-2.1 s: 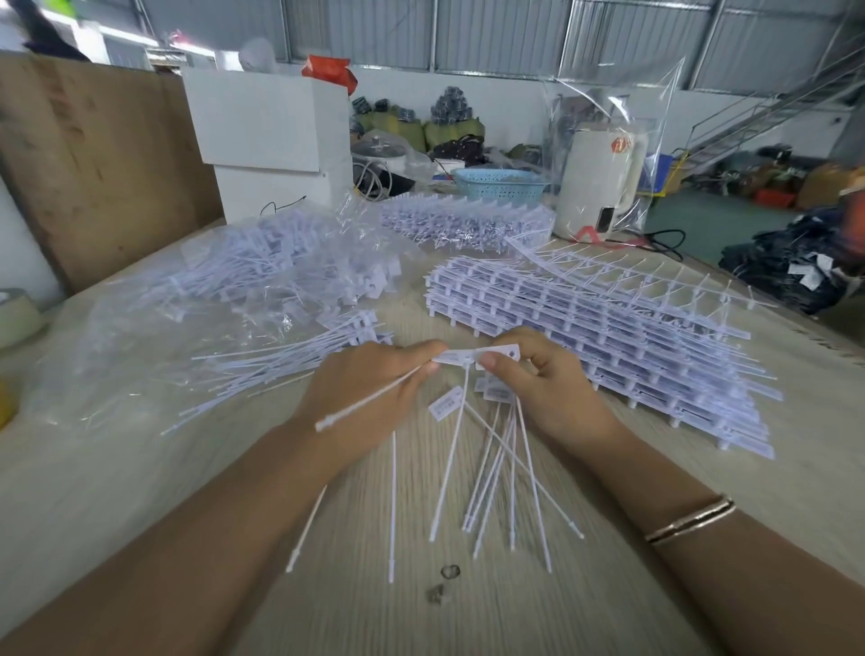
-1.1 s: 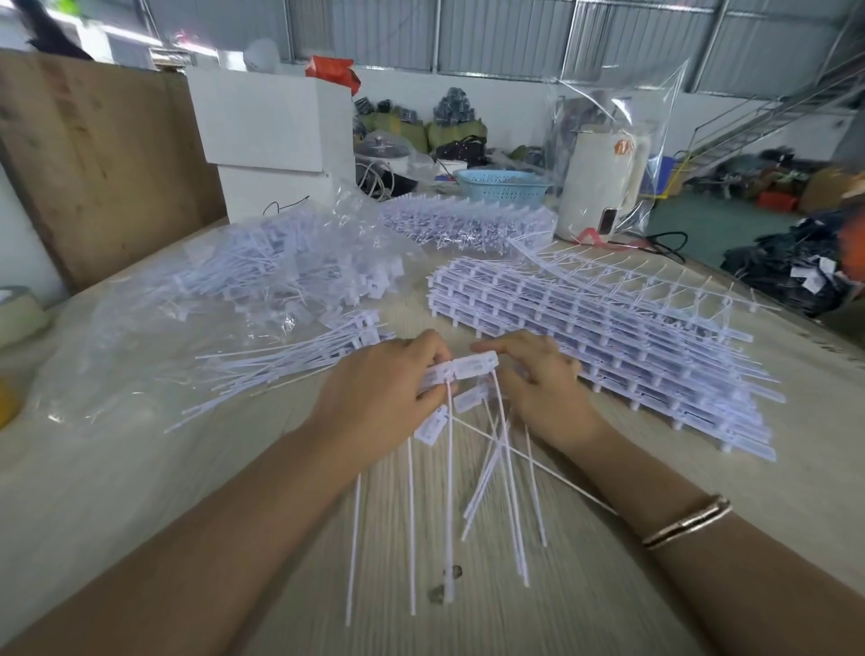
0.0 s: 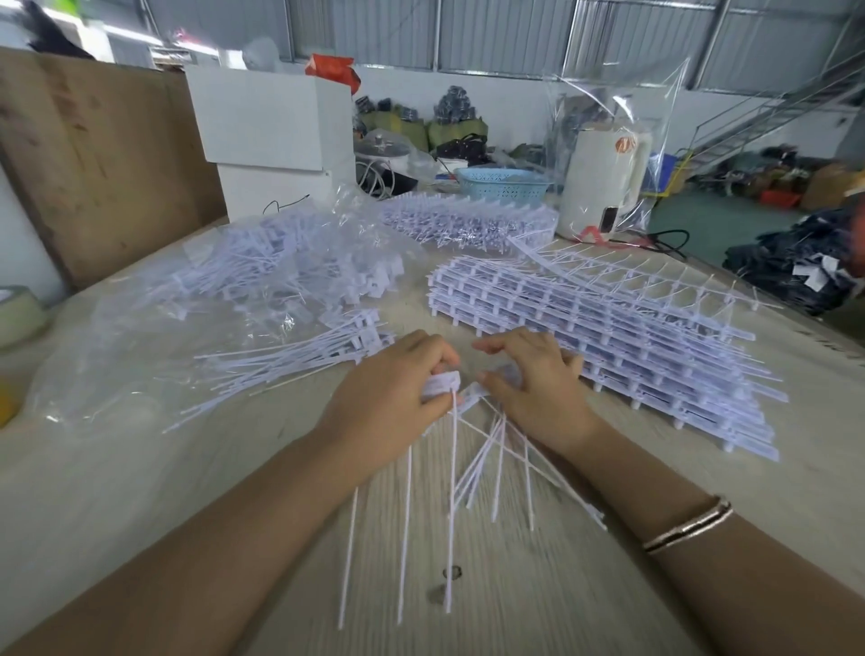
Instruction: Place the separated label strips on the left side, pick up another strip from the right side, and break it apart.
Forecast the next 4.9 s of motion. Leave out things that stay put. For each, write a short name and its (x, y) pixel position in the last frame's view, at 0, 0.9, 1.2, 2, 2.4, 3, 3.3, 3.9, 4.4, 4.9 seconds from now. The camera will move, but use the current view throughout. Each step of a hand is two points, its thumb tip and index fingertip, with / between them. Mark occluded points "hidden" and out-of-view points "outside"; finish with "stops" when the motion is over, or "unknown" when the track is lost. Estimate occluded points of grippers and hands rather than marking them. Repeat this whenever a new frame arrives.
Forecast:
white plastic label strip: (438, 385) (458, 384) (474, 361) (448, 386) (463, 369) (476, 359) (479, 358) (482, 422) (484, 420) (431, 382)
left hand: (456, 392)/(456, 365) (457, 384)/(456, 379) (475, 365)/(465, 369) (465, 389)/(462, 356) (455, 385)/(463, 355) (468, 355)/(484, 334) (460, 352)/(481, 343) (417, 379)/(456, 318) (481, 388)/(420, 432) (399, 386)/(406, 363)
right hand: (480, 364)/(470, 352) (460, 375)/(465, 385) (479, 347)/(476, 361) (447, 371)/(448, 384) (483, 349)/(487, 377) (473, 348)/(475, 367) (490, 339)/(489, 354) (479, 345)/(485, 334) (498, 387)/(504, 439) (509, 332)/(475, 381)

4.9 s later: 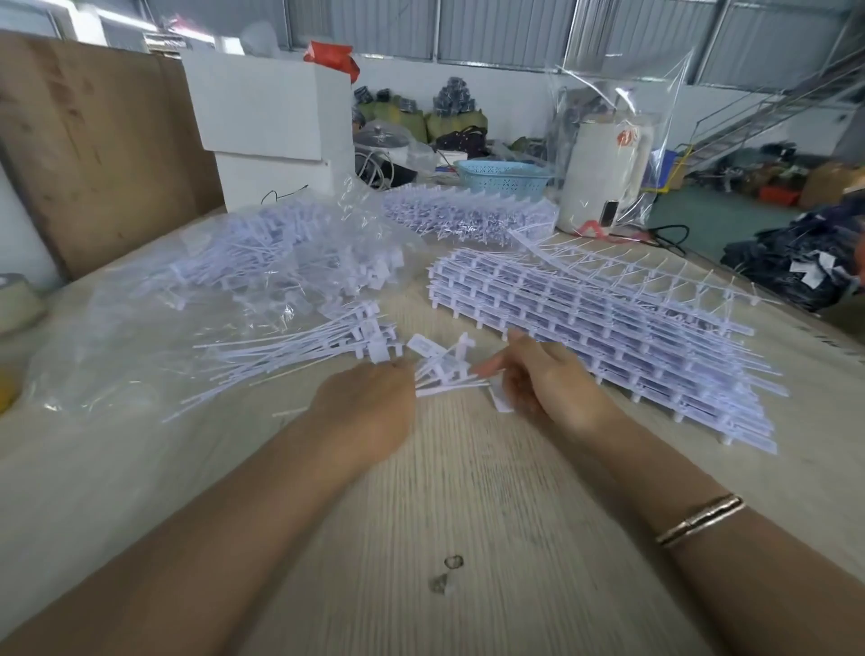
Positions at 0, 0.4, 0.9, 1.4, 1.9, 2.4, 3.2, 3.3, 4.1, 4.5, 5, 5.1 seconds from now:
white plastic label strip: (432, 375) (342, 333) (349, 330) hidden hidden hidden hidden hidden hidden hidden hidden hidden
white plastic label strip: hidden hidden hidden hidden hidden (620, 279) (620, 263) (609, 242) (437, 421) (364, 378) (350, 401) (345, 403)
left hand: (401, 378)/(407, 356) (284, 329)/(293, 310) (358, 355)/(315, 285) (462, 402)/(470, 368) (480, 412)/(498, 398) (481, 414)/(501, 401) (481, 410)/(501, 394) (481, 410)/(501, 394) (448, 293)/(469, 300) (431, 347)/(432, 371) (473, 384)/(462, 389) (464, 386)/(455, 393)
right hand: (511, 325)/(477, 374) (537, 309)/(494, 356) (521, 318)/(486, 366) (505, 311)/(494, 349) (569, 277)/(567, 282) (578, 254)/(590, 272) (583, 211)/(587, 232) (583, 190)/(586, 218) (449, 439)/(426, 365) (531, 289)/(517, 287) (485, 348)/(489, 372) (478, 378)/(476, 365)

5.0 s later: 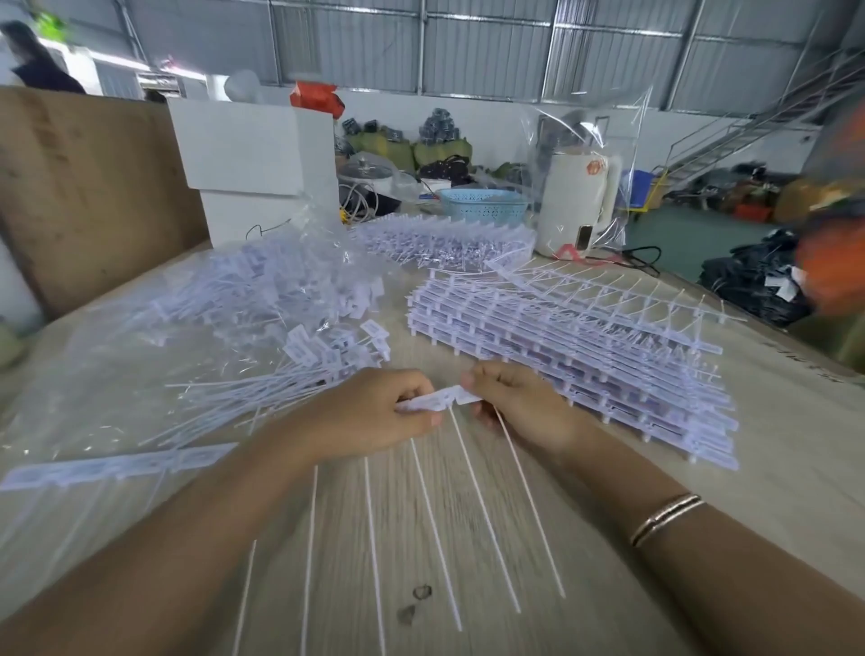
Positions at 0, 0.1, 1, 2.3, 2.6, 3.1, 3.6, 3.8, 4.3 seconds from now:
white plastic label strip: (324, 436) (320, 437) (265, 455) (216, 457) (230, 458) (262, 459) (267, 456) (273, 453) (323, 437)
left hand: (447, 414)/(435, 419) (438, 416)/(429, 424) (416, 433)/(432, 411) (406, 394)/(396, 414) (399, 422)/(425, 404) (423, 421)/(437, 404) (422, 422)/(402, 441) (433, 412)/(414, 438) (411, 424)/(419, 426)
right hand: (459, 377)/(463, 401) (452, 408)/(450, 394) (441, 441)/(427, 380) (509, 352)/(488, 369) (474, 422)/(445, 394) (439, 428)/(413, 415) (439, 410)/(439, 419) (454, 395)/(441, 394) (498, 414)/(466, 388)

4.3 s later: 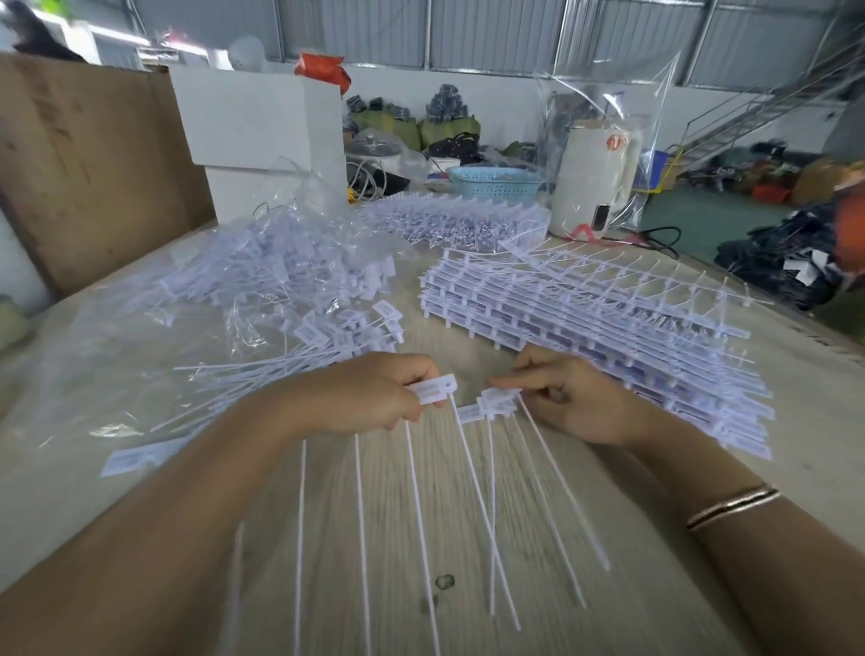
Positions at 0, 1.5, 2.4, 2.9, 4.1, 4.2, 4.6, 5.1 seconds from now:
white plastic label strip: (338, 419) (388, 394) (398, 399) (394, 393) (399, 402) (401, 402) (399, 391) (388, 382)
left hand: (428, 407)/(436, 410) (405, 382)/(445, 382) (432, 397)/(441, 374) (435, 394)/(446, 377) (445, 398)/(439, 347) (451, 398)/(448, 356) (430, 396)/(423, 403) (418, 381)/(425, 382)
right hand: (516, 398)/(483, 371) (503, 386)/(482, 356) (455, 411)/(441, 382) (458, 385)/(450, 389) (440, 421)/(415, 374) (438, 402)/(421, 383) (452, 392)/(439, 371) (482, 383)/(462, 346)

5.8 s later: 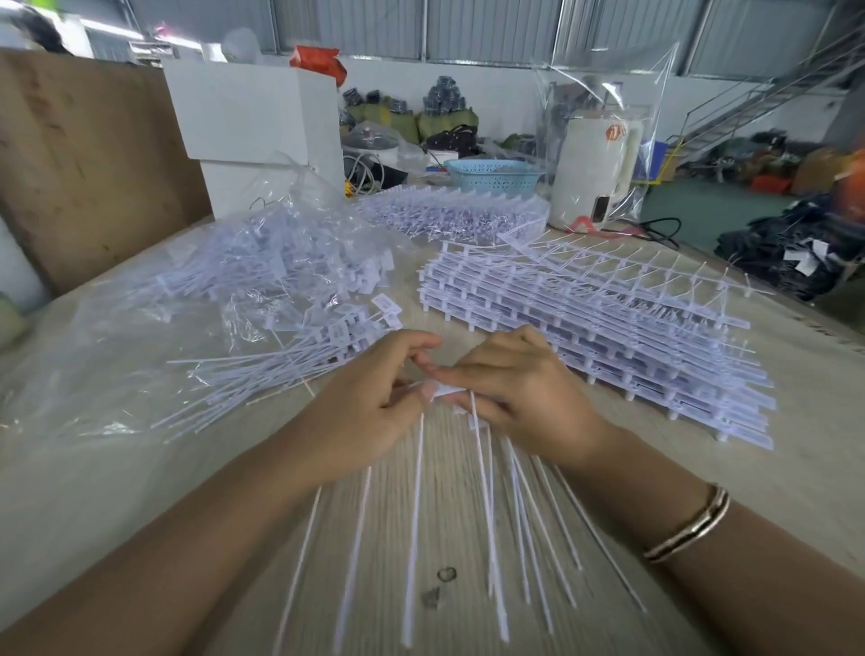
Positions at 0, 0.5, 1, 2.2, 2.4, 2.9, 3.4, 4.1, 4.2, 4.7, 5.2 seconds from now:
white plastic label strip: (419, 390) (408, 377) (400, 366) (417, 375) (419, 376) (402, 361) (417, 379) (430, 378) (431, 374) (400, 352) (472, 446)
left hand: (434, 382)/(449, 342) (428, 383)/(430, 379) (423, 370)/(429, 363) (430, 383)/(427, 378) (430, 385)/(427, 375) (414, 366)/(421, 353) (430, 385)/(433, 370) (427, 379)/(427, 387) (429, 375)/(427, 385) (394, 358)/(397, 367) (424, 346)/(405, 376)
right hand: (441, 390)/(427, 367) (462, 374)/(448, 363) (490, 348)/(481, 361) (460, 379)/(443, 357) (458, 387)/(444, 364) (494, 361)/(475, 314) (460, 391)/(427, 349) (453, 380)/(448, 377) (458, 370)/(448, 369) (486, 369)/(449, 333) (566, 351)/(550, 383)

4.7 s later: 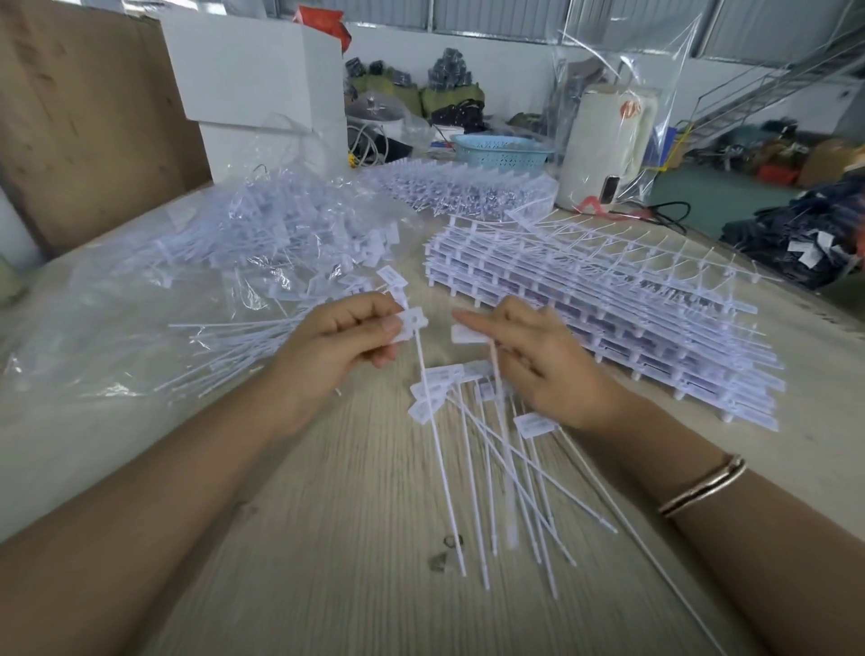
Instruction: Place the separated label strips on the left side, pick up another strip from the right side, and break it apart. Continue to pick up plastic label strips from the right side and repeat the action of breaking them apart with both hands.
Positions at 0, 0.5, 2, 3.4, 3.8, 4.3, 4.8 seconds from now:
white plastic label strip: (409, 323) (478, 420) (436, 381) (327, 316) hidden hidden hidden
left hand: (403, 330)/(406, 339) (433, 318)/(412, 349) (438, 397)/(419, 394) (280, 306)/(295, 288) (374, 297)/(384, 284) (494, 362)/(495, 350) (493, 359)/(499, 349)
right hand: (493, 345)/(458, 307) (574, 330)/(558, 361) (500, 378)/(455, 394) (546, 332)/(508, 352) (535, 340)/(502, 358) (547, 257)/(527, 252) (592, 248)/(583, 248)

